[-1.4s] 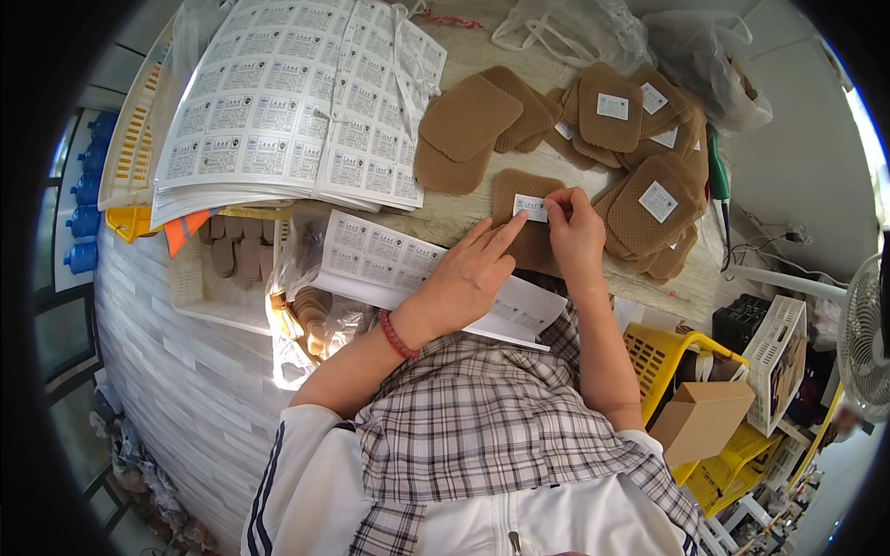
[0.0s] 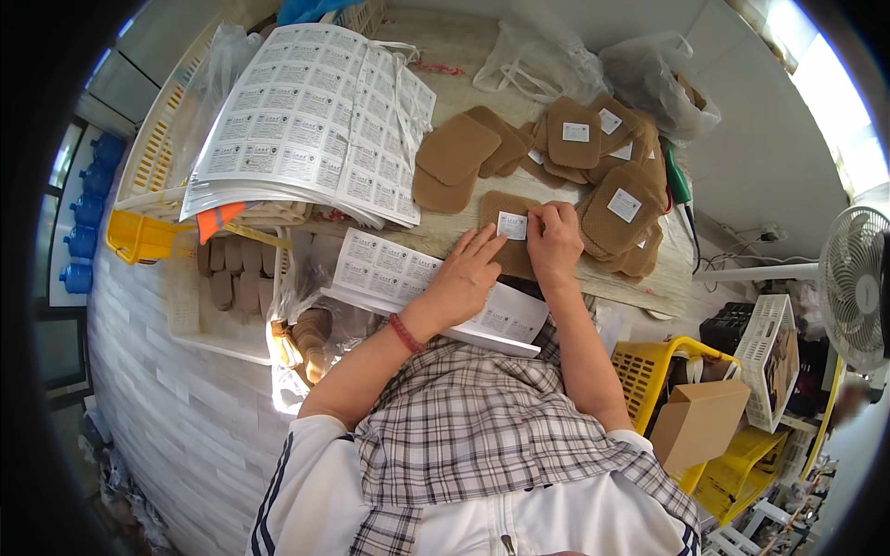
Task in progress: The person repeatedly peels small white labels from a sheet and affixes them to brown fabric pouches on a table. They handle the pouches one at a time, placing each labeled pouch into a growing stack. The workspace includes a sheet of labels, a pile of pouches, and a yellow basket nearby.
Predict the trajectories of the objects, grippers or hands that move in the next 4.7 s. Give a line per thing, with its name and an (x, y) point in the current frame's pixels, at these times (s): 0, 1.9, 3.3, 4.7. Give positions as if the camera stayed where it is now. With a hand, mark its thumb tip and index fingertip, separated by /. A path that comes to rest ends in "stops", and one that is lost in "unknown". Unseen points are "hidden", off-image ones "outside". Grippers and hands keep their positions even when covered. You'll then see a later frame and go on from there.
folded white label sheet: (434, 291) (457, 306) (447, 298) (447, 298)
brown fabric pouch: (509, 234) (622, 206) stops
small white label: (512, 225) (627, 205) stops
small white label: hidden (496, 283) (510, 228) (507, 228)
right hand: (533, 214)/(534, 210) (513, 283)/(515, 277) (529, 226)/(530, 227) (529, 228)/(536, 204)

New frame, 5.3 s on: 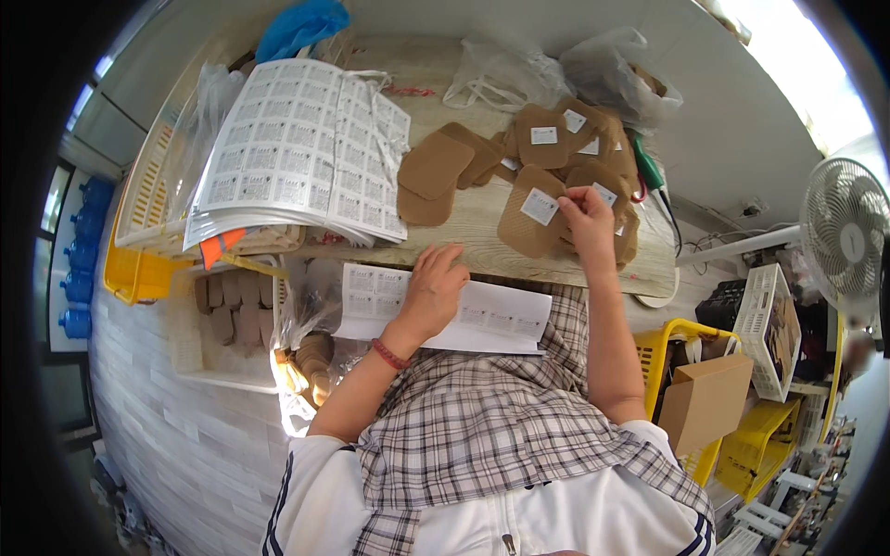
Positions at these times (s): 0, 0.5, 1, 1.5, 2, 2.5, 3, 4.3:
brown fabric pouch: (534, 211) (578, 203) stops
stack of brown fabric pouches: (432, 175) (432, 175) (432, 175) (433, 174) (453, 166) (512, 150) (484, 163) (478, 229)
small white label: (540, 206) (582, 197) stops
left hand: (461, 282)/(461, 279) (460, 282)/(462, 280) (464, 289)/(469, 281) (462, 296)/(467, 283) (462, 295)/(467, 282) (465, 294)/(468, 284) (465, 298)/(470, 283) (453, 299)/(460, 283)
right hand: (559, 199)/(563, 196) (630, 194)/(632, 189) (557, 180)/(563, 174) (422, 210)/(429, 165) (473, 182)/(466, 158) (528, 144)/(521, 129) (477, 153)/(448, 127) (470, 232)/(465, 219)

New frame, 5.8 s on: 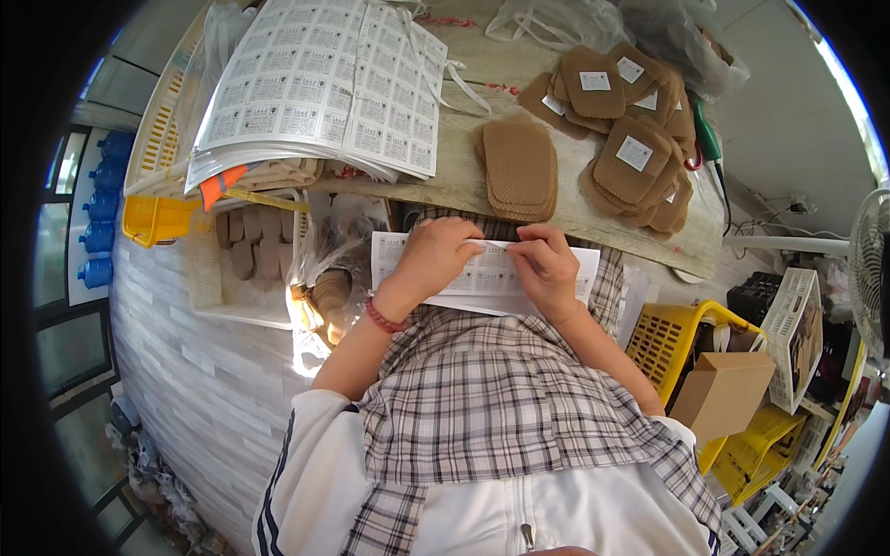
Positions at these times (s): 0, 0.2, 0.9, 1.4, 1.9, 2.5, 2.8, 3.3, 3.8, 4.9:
folded white label sheet: (484, 274) (485, 272) (501, 252) (501, 252) (501, 252) (501, 252) (501, 252) (501, 252) (515, 258) (512, 272)
brown fabric pouch: (519, 164) (519, 164) (508, 134) (508, 136) (513, 149) (516, 156) (518, 163) (522, 163) (634, 153) (634, 153)
small white label: (494, 247) (496, 258) (525, 158) (525, 163) (522, 159) (521, 161) (522, 162) (529, 156) (638, 147) (638, 147)
left hand: (480, 246)/(477, 240) (469, 243)/(468, 239) (499, 213)/(495, 209) (500, 211)/(499, 206) (501, 210)/(495, 210) (500, 214)/(501, 211) (501, 212)/(499, 213) (500, 216)/(496, 212) (506, 226)/(504, 220) (473, 235)/(475, 229)
right hand: (513, 255)/(515, 248) (515, 274)/(517, 269) (537, 145)/(541, 148) (536, 151)/(540, 152) (535, 151)/(539, 151) (528, 155)/(540, 134) (542, 144)/(552, 132) (540, 142)/(552, 141) (570, 196)/(588, 154) (515, 260)/(517, 255)

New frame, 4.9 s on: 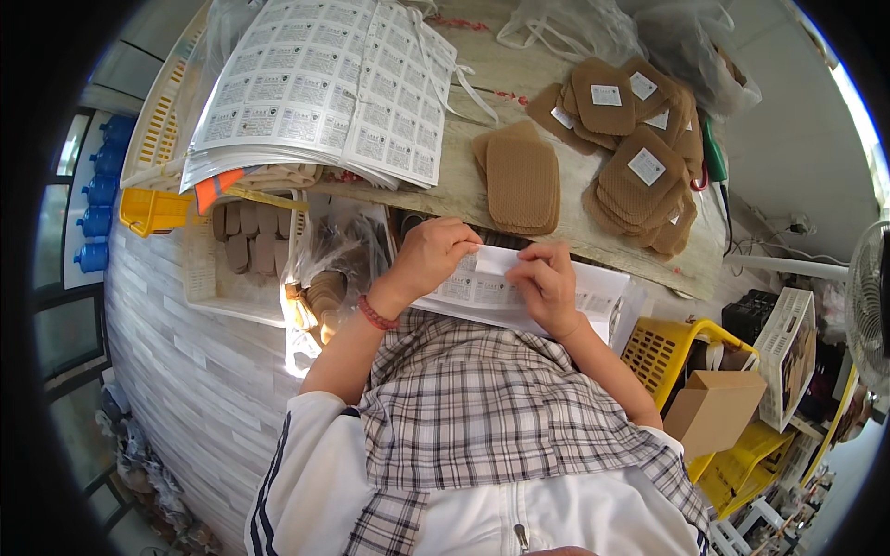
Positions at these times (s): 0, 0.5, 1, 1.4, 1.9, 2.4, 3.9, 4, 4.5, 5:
folded white label sheet: (510, 286) (521, 274) (521, 274) (521, 274) (521, 274) (521, 274) (531, 293) stops
brown fabric pouch: (523, 182) (523, 182) (523, 183) (523, 182) (523, 184) (523, 185) (655, 185) stops
small white label: (496, 261) (536, 171) (529, 176) (528, 175) (526, 173) (525, 175) (664, 181) stops
left hand: (474, 247)/(475, 241) (500, 229)/(496, 226) (501, 229)/(498, 223) (501, 229)/(499, 223) (500, 227)/(496, 225) (501, 226)/(498, 224) (475, 252)/(477, 241) stops
right hand: (514, 274)/(517, 270) (552, 163)/(552, 167) (544, 168)/(547, 168) unknown

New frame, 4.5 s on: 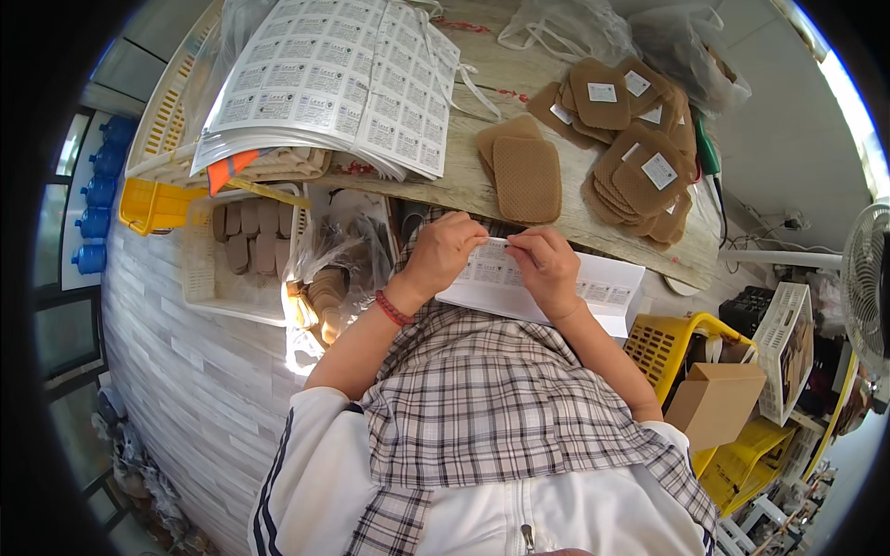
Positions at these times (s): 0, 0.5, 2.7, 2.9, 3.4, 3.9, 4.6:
brown fabric pouch: (527, 179) (527, 179) (526, 183) (525, 183) (529, 186) (657, 168) (657, 169)
brown fabric pouch: hidden hidden hidden hidden hidden (516, 162) (543, 169)
small white label: (496, 246) (499, 247) (527, 177) (528, 177) (530, 179) (661, 161) (661, 163)
left hand: (483, 240)/(481, 237) (483, 238)/(480, 237) (503, 222)/(504, 220) (502, 221)/(503, 219) (501, 222)/(497, 223) (495, 233)/(494, 230) (476, 251)/(486, 234)
right hand: (512, 248)/(515, 242) (514, 253)/(515, 250) (547, 164)/(562, 139) (548, 163)/(558, 145) (559, 158)/(562, 158) (672, 146)/(683, 128) (565, 141)/(568, 130)

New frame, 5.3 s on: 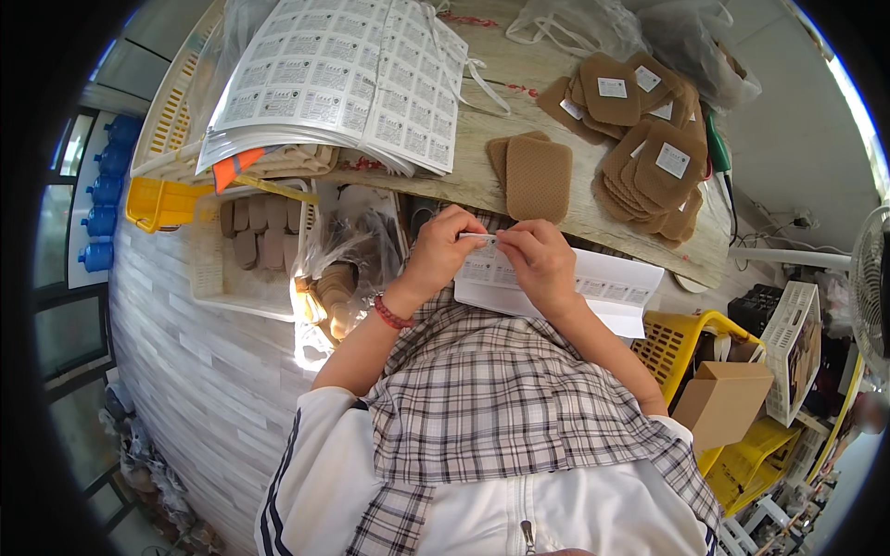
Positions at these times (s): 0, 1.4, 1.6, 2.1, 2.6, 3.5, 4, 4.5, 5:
folded white label sheet: (556, 285) (562, 281) (561, 276) (561, 276) (561, 276) (561, 276) (561, 276) (561, 276) (509, 277)
brown fabric pouch: (538, 179) (538, 179) (540, 179) (540, 181) (539, 186) (538, 187) (538, 181) (649, 151) (637, 156)
small white label: (478, 239) (553, 194) (551, 174) (544, 180) (543, 181) (540, 179) (540, 174) (655, 145) (643, 154)
left hand: (481, 243)/(481, 233) (497, 237)/(498, 236) (503, 225)/(504, 224) (503, 223)/(508, 220) (505, 222)/(509, 218) (505, 226)/(512, 221) (506, 224)/(506, 223) (506, 226)/(504, 224) (436, 236)/(429, 244)
right hand: (505, 245)/(504, 235) (574, 195)/(573, 197) (568, 166)/(568, 168) (559, 172)/(561, 173) (558, 174)/(561, 175) (565, 167)/(570, 153) (557, 157)/(567, 155) (673, 142)/(688, 131) (545, 292)/(538, 232)

